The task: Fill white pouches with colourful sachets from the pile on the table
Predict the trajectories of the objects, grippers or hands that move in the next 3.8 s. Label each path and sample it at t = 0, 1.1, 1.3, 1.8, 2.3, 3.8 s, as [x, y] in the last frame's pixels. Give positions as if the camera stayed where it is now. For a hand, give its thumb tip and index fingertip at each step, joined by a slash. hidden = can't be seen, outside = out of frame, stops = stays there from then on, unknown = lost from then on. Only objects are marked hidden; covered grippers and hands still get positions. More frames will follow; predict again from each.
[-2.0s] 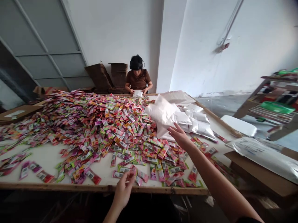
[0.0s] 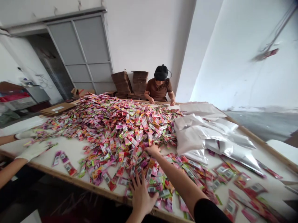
bunch of colourful sachets: hidden hidden hidden [153, 157] [169, 149] [151, 179]
left hand: [155, 193]/[142, 170] [143, 174]/[130, 161] [128, 157]/[122, 147] [133, 171]/[128, 157] [125, 161]/[114, 150] [124, 183]/[127, 180]
right hand: [146, 149]/[151, 146] [129, 149]/[130, 148] [142, 147]/[142, 140] [151, 169]/[149, 156] [164, 155]/[165, 142] [149, 184]/[150, 176]

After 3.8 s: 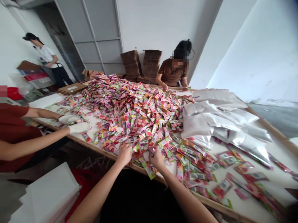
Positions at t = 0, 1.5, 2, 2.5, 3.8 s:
bunch of colourful sachets: [153, 152] [172, 133] [169, 140] [158, 134] [186, 127]
left hand: [130, 151]/[132, 150] [150, 125]/[149, 123] [156, 134]/[154, 132] unknown
right hand: [151, 156]/[152, 150] [168, 133]/[170, 135] [167, 144]/[169, 142] [159, 138]/[159, 135] [180, 131]/[180, 129]

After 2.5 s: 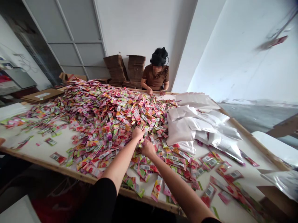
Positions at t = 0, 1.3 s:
bunch of colourful sachets: [143, 144] [170, 135]
right hand: [145, 149]/[145, 145] [165, 139]/[165, 137]

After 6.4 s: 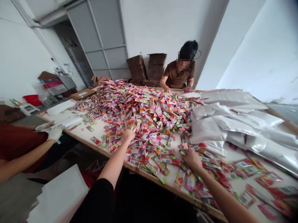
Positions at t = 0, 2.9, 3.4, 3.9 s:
white padded pouch: hidden [60, 200] [150, 160] [160, 161]
bunch of colourful sachets: [186, 150] [150, 170] [189, 175] hidden
left hand: [136, 132]/[132, 131] [52, 191]/[56, 184] [162, 171]/[164, 171] [181, 173]/[183, 179]
right hand: [184, 154]/[186, 151] [144, 178]/[144, 173] [182, 181]/[186, 183] unknown

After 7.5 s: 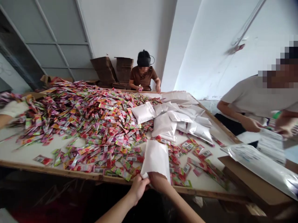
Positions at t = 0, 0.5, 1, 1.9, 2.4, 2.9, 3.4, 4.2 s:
white padded pouch: [156, 161] [157, 166] [155, 163] [151, 173] [149, 164] [147, 161] [161, 125] [158, 124]
left hand: [152, 180]/[153, 178] [153, 183]/[153, 184] [150, 180]/[151, 187] [129, 181]/[133, 178] [138, 171]/[139, 175] [135, 161]/[137, 161] [116, 179]/[119, 174] [89, 144]/[94, 143]

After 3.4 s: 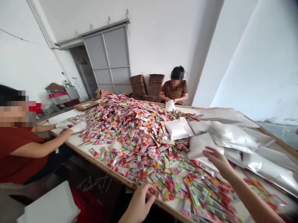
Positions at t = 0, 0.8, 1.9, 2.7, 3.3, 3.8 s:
bunch of colourful sachets: hidden hidden [144, 131] [150, 148] [150, 147] [161, 146]
left hand: [154, 194]/[156, 190] [126, 149]/[130, 148] [131, 136]/[128, 136] [131, 146]/[132, 142] [129, 144]/[132, 140] [135, 140]/[133, 140]
right hand: [197, 151]/[197, 149] [150, 151]/[147, 152] [142, 135]/[145, 134] [149, 150]/[148, 148] [152, 150]/[150, 148] [164, 150]/[161, 146]

